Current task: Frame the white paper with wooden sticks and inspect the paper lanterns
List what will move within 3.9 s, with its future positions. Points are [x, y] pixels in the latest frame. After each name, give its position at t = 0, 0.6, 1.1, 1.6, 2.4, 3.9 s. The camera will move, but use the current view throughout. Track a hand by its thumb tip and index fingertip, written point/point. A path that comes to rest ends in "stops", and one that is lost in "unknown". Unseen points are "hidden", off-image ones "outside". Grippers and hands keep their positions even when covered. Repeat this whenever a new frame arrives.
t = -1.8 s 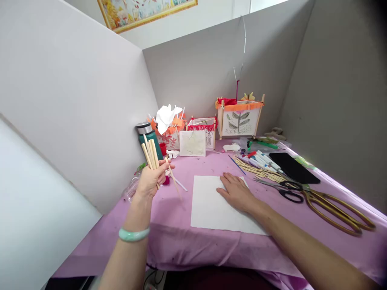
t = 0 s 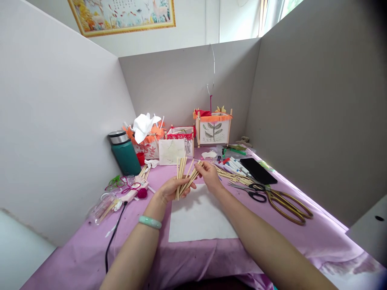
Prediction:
bundle of wooden sticks: [183, 176] [182, 175] [189, 170] [186, 172] [181, 173] [178, 172]
left hand: [191, 179]/[195, 180] [191, 181]/[192, 181] [193, 179]/[192, 173] [192, 177]/[192, 182] [190, 175]/[188, 179] [186, 176]/[185, 181]
right hand: [195, 165]/[197, 169] [199, 164]/[198, 161] [187, 173]/[190, 178] [192, 170]/[193, 176] [192, 171]/[192, 172] [195, 172]/[195, 179]

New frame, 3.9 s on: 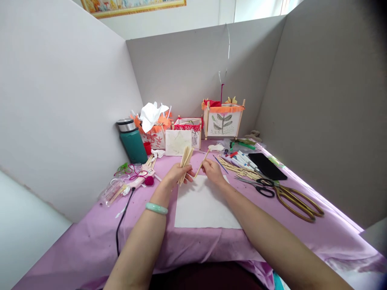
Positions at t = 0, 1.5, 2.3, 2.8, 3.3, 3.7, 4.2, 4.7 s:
bundle of wooden sticks: [185, 163] [174, 159] [175, 159] [174, 160] [174, 160] [183, 162] [186, 162] [177, 157]
wooden stick: [202, 164] [185, 199] stops
left hand: [193, 167]/[192, 171] [181, 163]/[180, 164] [181, 163]/[180, 165] [179, 162]/[180, 163] [182, 161]/[184, 162] [189, 167]/[194, 166] [193, 170]/[196, 171] [185, 164]/[185, 167]
right hand: [202, 163]/[201, 170] [183, 196]/[187, 198] [182, 197]/[186, 199] [183, 195]/[187, 198] [187, 182]/[189, 189] [198, 163]/[194, 159] [199, 160]/[198, 164] [205, 156]/[201, 157]

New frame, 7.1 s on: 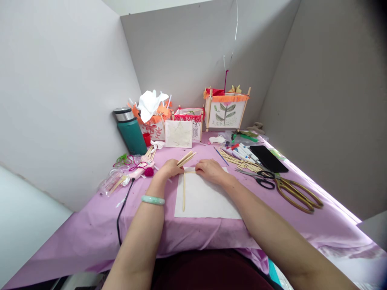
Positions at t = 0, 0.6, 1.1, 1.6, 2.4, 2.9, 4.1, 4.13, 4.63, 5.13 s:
bundle of wooden sticks: [183, 161] [181, 153] [191, 154] [193, 154] [188, 157] [185, 155] [177, 153] [177, 153] [181, 154] [185, 155]
wooden stick: hidden hidden hidden hidden [200, 159] [199, 155] [205, 207] [205, 207] [209, 208] [209, 208]
left hand: [183, 173]/[183, 173] [186, 164]/[183, 167] [193, 162]/[192, 165] [197, 165]/[194, 163] [198, 161]/[197, 167] [198, 162]/[193, 166] [187, 154]/[185, 158] [188, 154]/[185, 158] [193, 158]/[190, 162] [196, 161]/[195, 168]
right hand: [198, 171]/[196, 172] [195, 167]/[195, 167] [194, 158]/[193, 156] [199, 152]/[200, 157] [207, 146]/[207, 151] [199, 153]/[198, 158] [206, 207]/[208, 208] [206, 207]/[208, 208] [203, 164]/[202, 165] [197, 154]/[199, 158]

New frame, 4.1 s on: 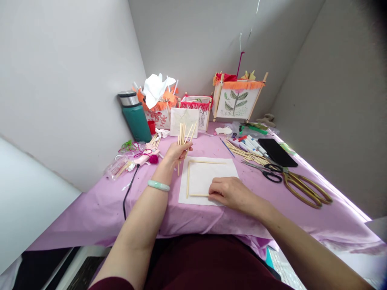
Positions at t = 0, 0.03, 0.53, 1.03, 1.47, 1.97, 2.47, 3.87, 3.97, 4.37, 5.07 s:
bundle of wooden sticks: [182, 142] [182, 142] [187, 142] [191, 144] [190, 144] [190, 148] [191, 141] [180, 148] stops
wooden stick: hidden hidden hidden [213, 134] [231, 153] [206, 140] [198, 128] [242, 180] stops
left hand: [193, 143]/[190, 147] [194, 143]/[190, 147] [199, 147]/[196, 151] [203, 150]/[200, 157] [201, 147]/[201, 150] [200, 150]/[202, 149] [196, 147]/[198, 143] [197, 154]/[197, 154] [199, 159]/[200, 158] [197, 160]/[199, 161] [196, 159]/[197, 161]
right hand: [210, 195]/[212, 197] [210, 196]/[212, 197] [210, 153]/[208, 154] [204, 143]/[205, 147] [221, 149]/[224, 153] [201, 138]/[202, 141] [195, 130]/[197, 135] [228, 158]/[231, 162] [229, 161]/[232, 166] [230, 166]/[233, 171] [229, 165]/[230, 168]

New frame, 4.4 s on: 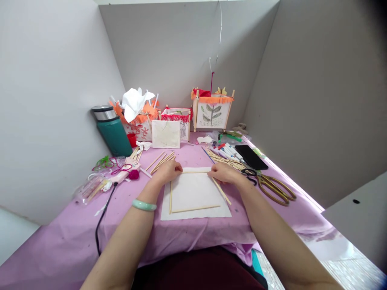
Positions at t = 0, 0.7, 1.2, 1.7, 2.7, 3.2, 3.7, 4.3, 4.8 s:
wooden stick: [221, 189] [221, 189] [221, 189] [221, 189] hidden hidden [202, 152] [217, 193] [215, 191]
left hand: [180, 172]/[182, 172] [178, 171]/[180, 172] [180, 171]/[181, 171] [180, 171]/[181, 171] [157, 164]/[159, 164] [169, 155]/[170, 156] [172, 158]/[174, 158] [167, 168]/[170, 167] [176, 167]/[178, 167]
right hand: [211, 175]/[214, 180] [210, 174]/[212, 177] [208, 174]/[211, 176] [207, 172]/[212, 175] [186, 149]/[187, 151] [188, 150]/[187, 151] [199, 145]/[201, 150] [213, 182]/[214, 188] [211, 180]/[215, 186]

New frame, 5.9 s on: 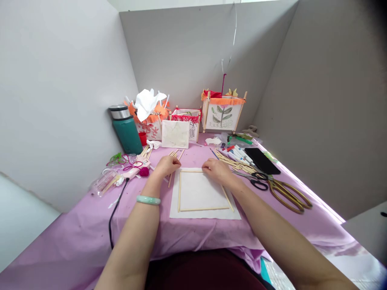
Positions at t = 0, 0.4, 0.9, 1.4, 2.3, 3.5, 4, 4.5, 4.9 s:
left hand: [178, 166]/[180, 166] [178, 170]/[180, 170] [179, 170]/[180, 170] [179, 170]/[180, 170] [179, 182]/[178, 181] [178, 182]/[178, 181] [178, 182]/[178, 182] [174, 172]/[174, 174] [179, 172]/[179, 172]

